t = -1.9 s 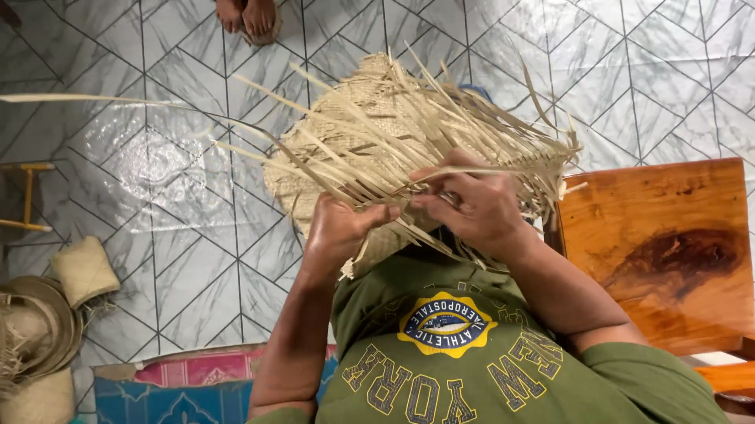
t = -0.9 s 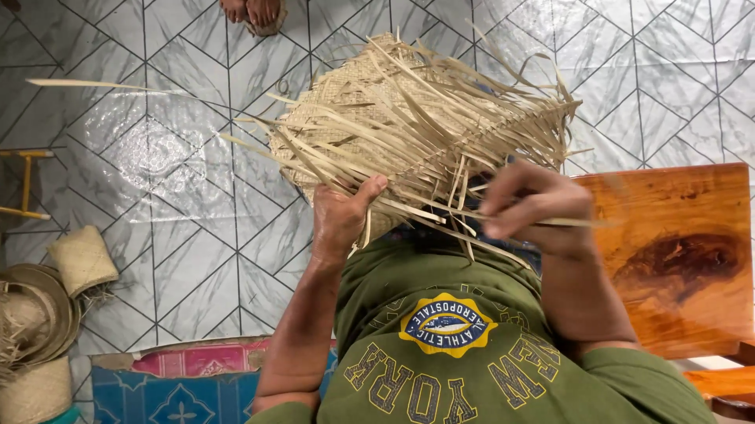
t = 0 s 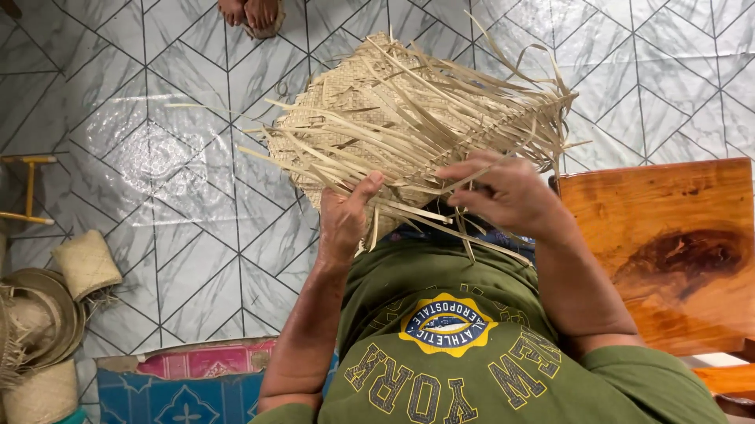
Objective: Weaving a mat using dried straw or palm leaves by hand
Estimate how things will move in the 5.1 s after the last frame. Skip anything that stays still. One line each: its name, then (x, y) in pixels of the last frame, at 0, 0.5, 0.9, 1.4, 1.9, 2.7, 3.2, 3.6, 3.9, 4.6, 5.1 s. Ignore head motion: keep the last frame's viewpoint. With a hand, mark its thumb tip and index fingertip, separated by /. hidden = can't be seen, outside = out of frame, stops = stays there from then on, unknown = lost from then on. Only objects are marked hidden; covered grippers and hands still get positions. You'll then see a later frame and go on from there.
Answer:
small thin metal weaving tool: hidden hidden hidden hidden hidden (507, 60) (647, 90) (666, 165) (634, 194) hidden hidden
left hand: (380, 183)/(382, 186) (376, 173)/(378, 178) (388, 177)/(385, 176) (390, 173)/(390, 178) (389, 177)/(392, 179) (369, 180)/(366, 209) (364, 179)/(370, 170) (365, 177)/(371, 170) (365, 179)/(369, 169) (382, 181)/(353, 205) (389, 198)/(377, 183)
right hand: (453, 196)/(437, 178) (427, 202)/(418, 195) (445, 190)/(426, 186) (419, 219)/(416, 205) (440, 214)/(430, 209) (397, 96)/(397, 97) (501, 136)/(518, 122) (567, 206)/(561, 205) (538, 210)/(537, 202) (574, 229)/(561, 212) (375, 165)/(379, 160)

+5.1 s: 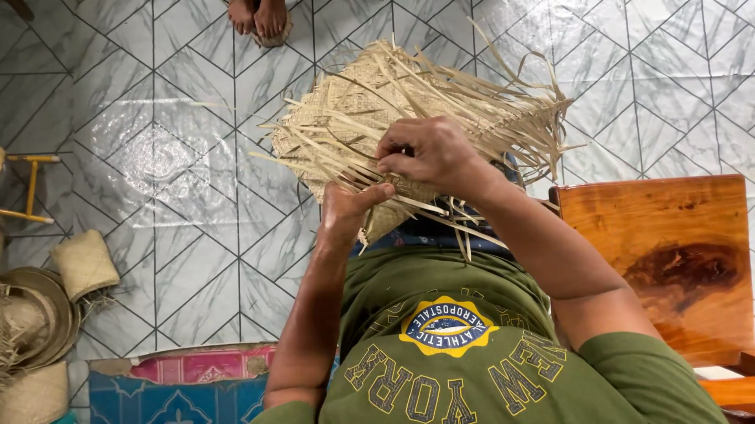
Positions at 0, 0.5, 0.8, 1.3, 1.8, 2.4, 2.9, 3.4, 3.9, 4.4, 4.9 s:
partly woven straw mat: (407, 130) (393, 125) (392, 125) (394, 121) (394, 120) (396, 122) (397, 121) stops
small thin metal weaving tool: hidden (451, 269) (457, 211) hidden hidden hidden hidden hidden hidden hidden hidden
left hand: (392, 197)/(380, 182) (374, 166)/(348, 202) (370, 165)/(341, 208) (363, 159)/(354, 175) (369, 168)/(363, 196) (371, 165)/(359, 200) (374, 162)/(360, 195) (370, 156)/(356, 188) (392, 182)/(374, 203) (392, 198)/(380, 189) (393, 186)/(381, 175)
right hand: (379, 163)/(383, 158) (427, 245)/(414, 232) (461, 228)/(440, 170) (461, 201)/(431, 186) (458, 200)/(426, 184) (458, 196)/(428, 181) (463, 201)/(435, 186) (454, 198)/(429, 184) (458, 207)/(429, 190) (449, 197)/(423, 190) (454, 195)/(424, 185)

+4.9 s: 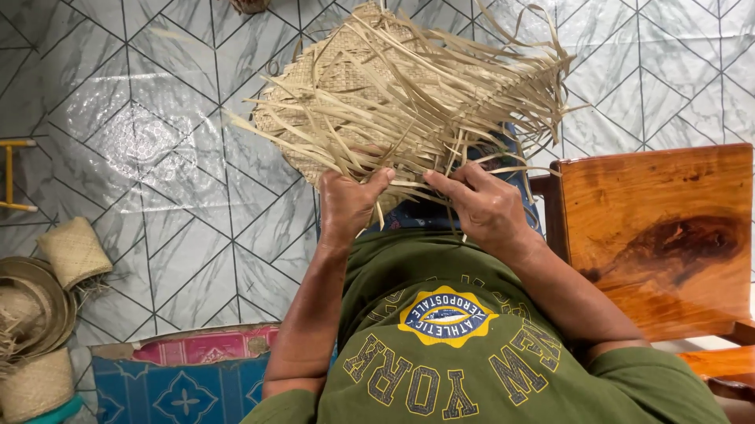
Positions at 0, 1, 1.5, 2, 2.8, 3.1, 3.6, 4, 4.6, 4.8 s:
partly woven straw mat: (396, 100) (404, 103) (407, 110) (421, 105) (416, 105) (410, 105) (416, 104) (411, 103) stops
left hand: (391, 174)/(378, 163) (351, 185)/(347, 182) (399, 138)/(384, 135) (393, 151)/(368, 147) (383, 185)/(396, 173) (373, 178)/(376, 165) (304, 308)/(313, 330) (374, 181)/(383, 171) (375, 165)/(369, 170) (372, 168)/(367, 169)
right hand: (455, 184)/(423, 175) (435, 170)/(418, 165) (440, 175)/(420, 170) (429, 185)/(413, 172) (428, 180)/(414, 172) stops

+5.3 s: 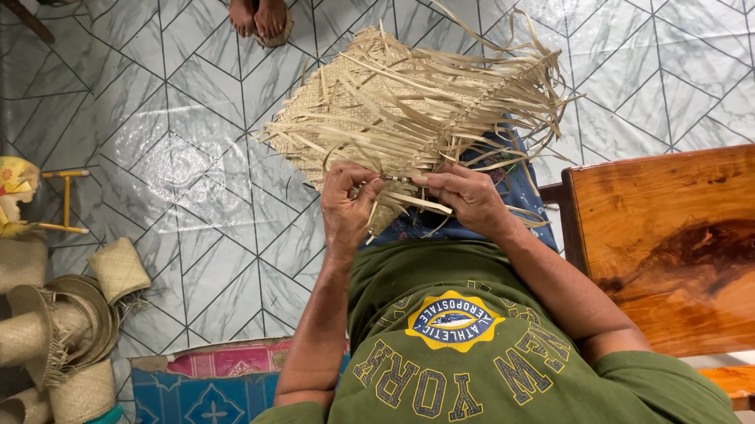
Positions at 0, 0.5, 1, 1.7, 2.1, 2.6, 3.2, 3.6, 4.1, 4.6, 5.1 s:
left hand: (382, 179)/(379, 178) (384, 180)/(378, 178) (381, 180)/(376, 179) (394, 183)/(384, 181) (373, 205)/(357, 195) (390, 195)/(382, 206) (399, 188)/(387, 214) (397, 182)/(370, 215) (386, 193)/(379, 181) (368, 147)/(362, 148) (377, 192)/(367, 188)
right hand: (430, 188)/(419, 180) (430, 188)/(420, 180) (431, 189)/(421, 181) (437, 188)/(422, 180) (443, 181)/(424, 177) (446, 182)/(427, 171) (464, 187)/(435, 181) (469, 193)/(460, 180) (507, 194)/(496, 180) (495, 203)/(482, 191) (495, 199)/(483, 186)

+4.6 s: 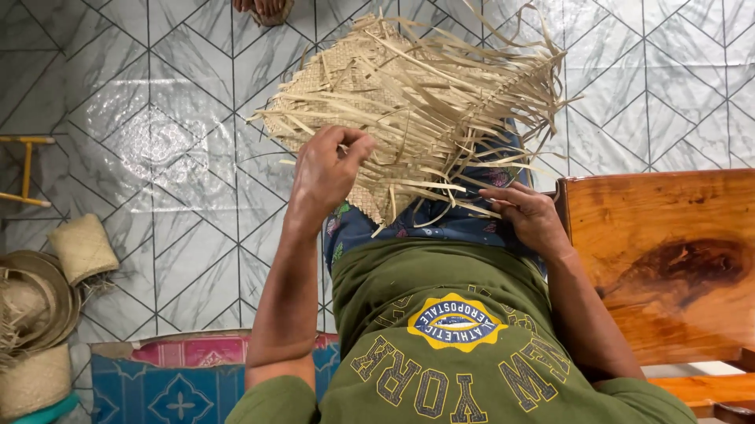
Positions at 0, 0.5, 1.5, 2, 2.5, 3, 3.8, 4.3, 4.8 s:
partly woven straw mat: (401, 108) (416, 107) (425, 110) (423, 110) (412, 112) (406, 108) (409, 119) (406, 111) (396, 108)
left hand: (375, 141)/(366, 141) (382, 187)/(372, 182) (387, 213)/(389, 213) (406, 196)/(413, 146) (396, 203)/(381, 191) (396, 184)/(377, 159) (389, 190)/(376, 167) (365, 189)/(366, 178) (365, 173)/(364, 161)
right hand: (491, 207)/(480, 193) (491, 202)/(481, 189) (493, 204)/(482, 190) (493, 204)/(485, 187) (497, 200)/(485, 185) (549, 190)/(534, 174) (543, 198)/(530, 182) (551, 230)/(530, 214) (547, 225)/(532, 212)

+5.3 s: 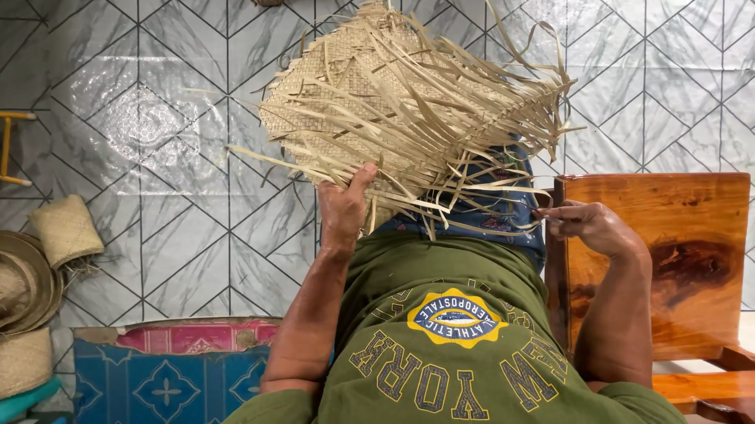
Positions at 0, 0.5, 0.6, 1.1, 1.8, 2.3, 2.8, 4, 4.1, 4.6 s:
small thin metal weaving tool: hidden hidden hidden hidden hidden hidden hidden hidden (464, 172) (504, 187)
left hand: (371, 169)/(363, 200) (363, 160)/(344, 177) (363, 164)/(358, 190) (389, 167)/(387, 183) (386, 175)/(389, 184) (393, 175)/(391, 175) (390, 150)/(381, 195) (394, 158)/(380, 199) (393, 158)/(383, 200) (396, 153)/(383, 200)
right hand: (555, 230)/(542, 212) (598, 270)/(570, 264) (631, 288)/(612, 308) (432, 201)/(437, 185) (417, 168)/(418, 153) (431, 193)/(443, 181) (445, 180)/(449, 177) (429, 164)/(433, 168) (439, 157)/(445, 163) (471, 177)/(473, 187)

